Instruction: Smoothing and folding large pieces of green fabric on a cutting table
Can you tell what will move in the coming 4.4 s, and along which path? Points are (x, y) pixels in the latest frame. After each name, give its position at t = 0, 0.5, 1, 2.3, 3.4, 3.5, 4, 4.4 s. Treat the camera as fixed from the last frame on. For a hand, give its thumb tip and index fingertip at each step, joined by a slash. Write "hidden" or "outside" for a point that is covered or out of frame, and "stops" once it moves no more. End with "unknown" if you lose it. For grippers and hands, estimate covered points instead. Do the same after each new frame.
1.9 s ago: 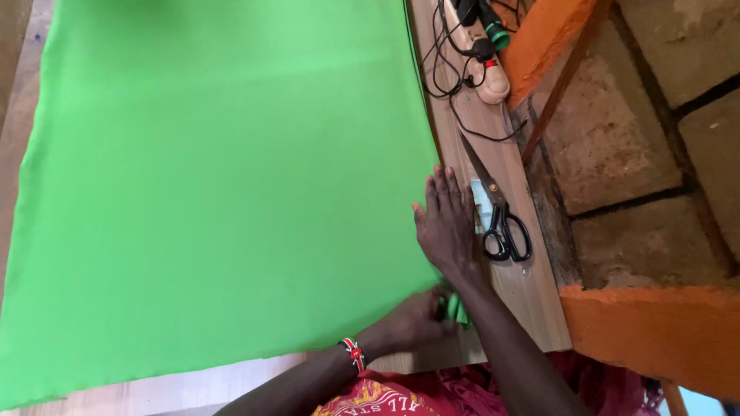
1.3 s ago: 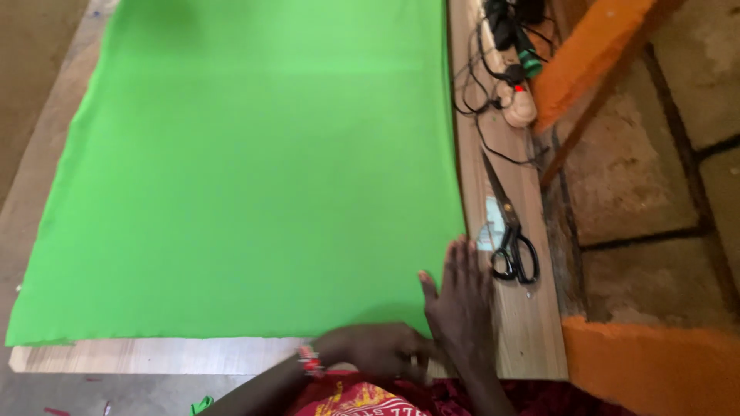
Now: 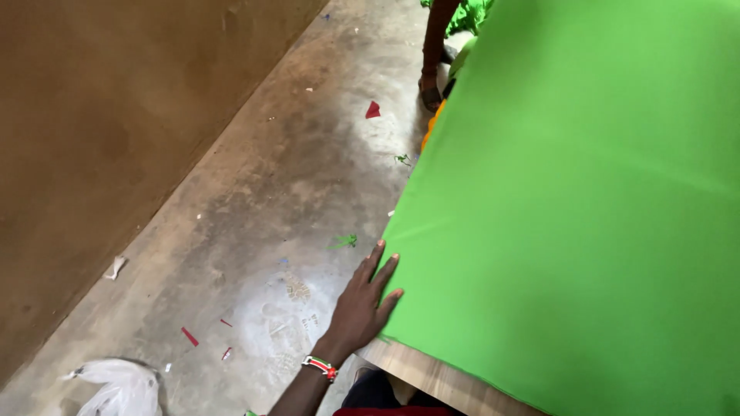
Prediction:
large green fabric sheet: hidden outside outside (357, 186) (305, 180) (301, 189) (326, 222) (349, 234)
left hand: (400, 292)/(396, 254) (373, 305)/(379, 282) (302, 285)/(309, 280) (214, 245)/(212, 242) (170, 294)/(166, 328) (167, 302)/(175, 328) (212, 373)/(196, 385) (160, 320)/(160, 327)
right hand: (639, 397)/(667, 380) (392, 285)/(409, 251) (363, 276)/(371, 241) (265, 266)/(264, 246) (222, 332)/(245, 337) (233, 337)/(273, 351) (231, 396)/(222, 410) (249, 415)/outside

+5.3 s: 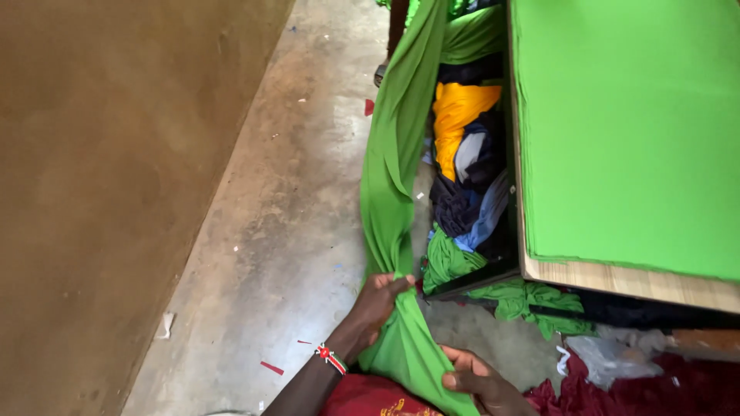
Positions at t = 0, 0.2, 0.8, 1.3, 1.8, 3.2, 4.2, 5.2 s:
large green fabric sheet: (390, 185) (388, 183) (381, 196) (370, 222) (386, 208) (371, 196) (395, 183) (390, 193)
left hand: (414, 277)/(416, 290) (418, 257)/(424, 267) (388, 265)/(370, 287) (329, 307)/(322, 297) (381, 367)/(379, 335) (330, 346)/(313, 364) (333, 342)/(319, 360) (217, 301)/(215, 319)
right hand: (441, 373)/(406, 348) (423, 364)/(403, 353) (486, 323)/(477, 312) (495, 328)/(503, 334) (435, 323)/(422, 323) (438, 306)/(428, 304) (434, 302)/(422, 303) (522, 333)/(521, 333)

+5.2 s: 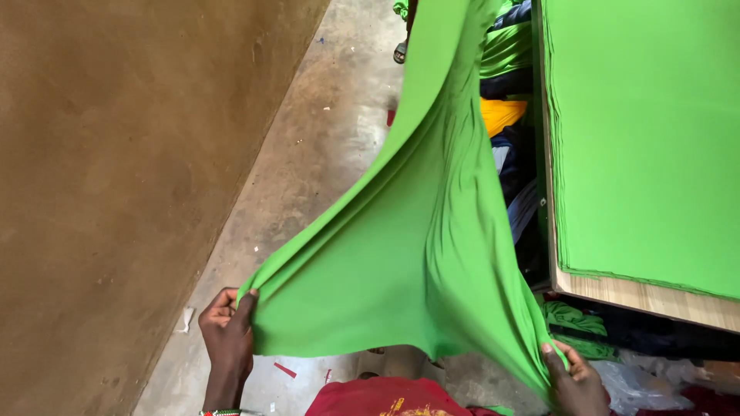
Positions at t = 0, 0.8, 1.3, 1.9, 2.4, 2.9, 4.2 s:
large green fabric sheet: (422, 196) (380, 164) (399, 166) (422, 150) (455, 143) (412, 159) (438, 156)
left hand: (252, 290)/(249, 307) (228, 297)/(225, 311) (255, 267)/(253, 282) (368, 281)/(354, 297) (434, 292)/(418, 268) (422, 295)/(421, 293) (423, 281)/(400, 296)
right hand: (548, 344)/(546, 345) (538, 348)/(532, 357) (537, 332)/(545, 330) (487, 270)/(480, 286) (441, 305)/(452, 327) (433, 303)/(442, 322) (436, 296)/(440, 313)

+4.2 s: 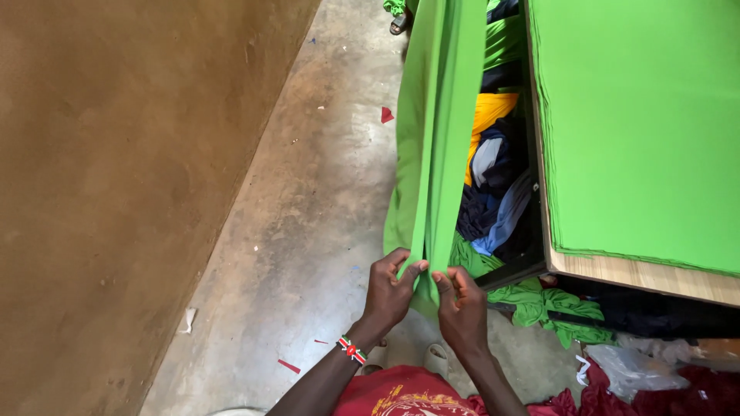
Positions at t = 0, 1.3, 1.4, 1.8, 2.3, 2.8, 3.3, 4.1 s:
left hand: (423, 260)/(402, 276) (428, 256)/(426, 265) (427, 259)/(429, 266) (428, 263)/(429, 272) (432, 268)/(430, 280) (427, 268)/(430, 277) (420, 261)/(421, 275) (433, 240)/(431, 248)
right hand: (437, 274)/(441, 290) (433, 263)/(434, 261) (437, 267)/(436, 261) (432, 275)/(435, 275) (433, 280)/(436, 281) (430, 281)/(432, 282) (423, 281)/(425, 277) (439, 225)/(428, 224)

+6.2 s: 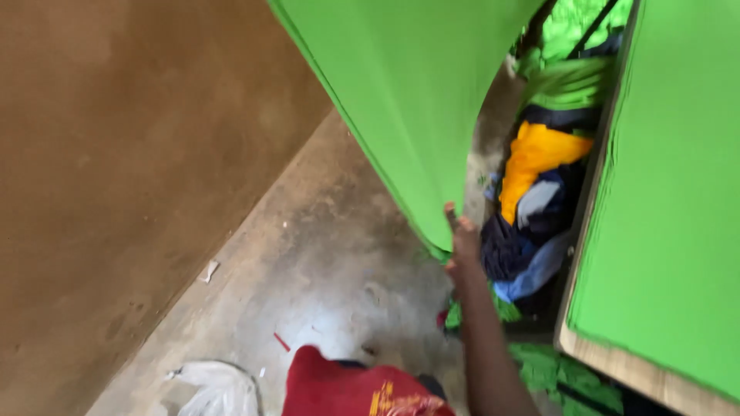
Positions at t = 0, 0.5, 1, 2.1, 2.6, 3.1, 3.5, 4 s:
large green fabric sheet: (410, 81) (501, 133) (684, 204) outside outside outside outside outside
right hand: (458, 212)/(457, 227) (710, 304)/(701, 327) outside outside outside outside outside outside

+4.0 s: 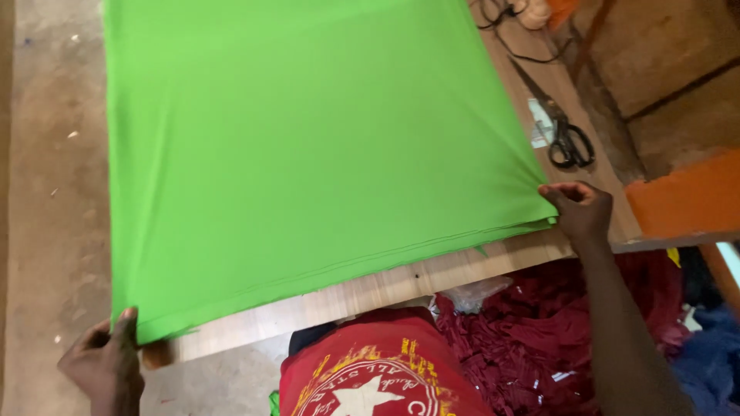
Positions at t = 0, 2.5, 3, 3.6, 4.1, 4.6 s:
large green fabric sheet: (301, 121) (304, 121) (303, 119) (294, 107) (303, 111) (288, 105)
left hand: (128, 308)/(123, 318) (135, 343)/(128, 347) (136, 342)/(130, 346) (146, 346)/(139, 349) (137, 359)/(131, 361) (227, 207)/(197, 195)

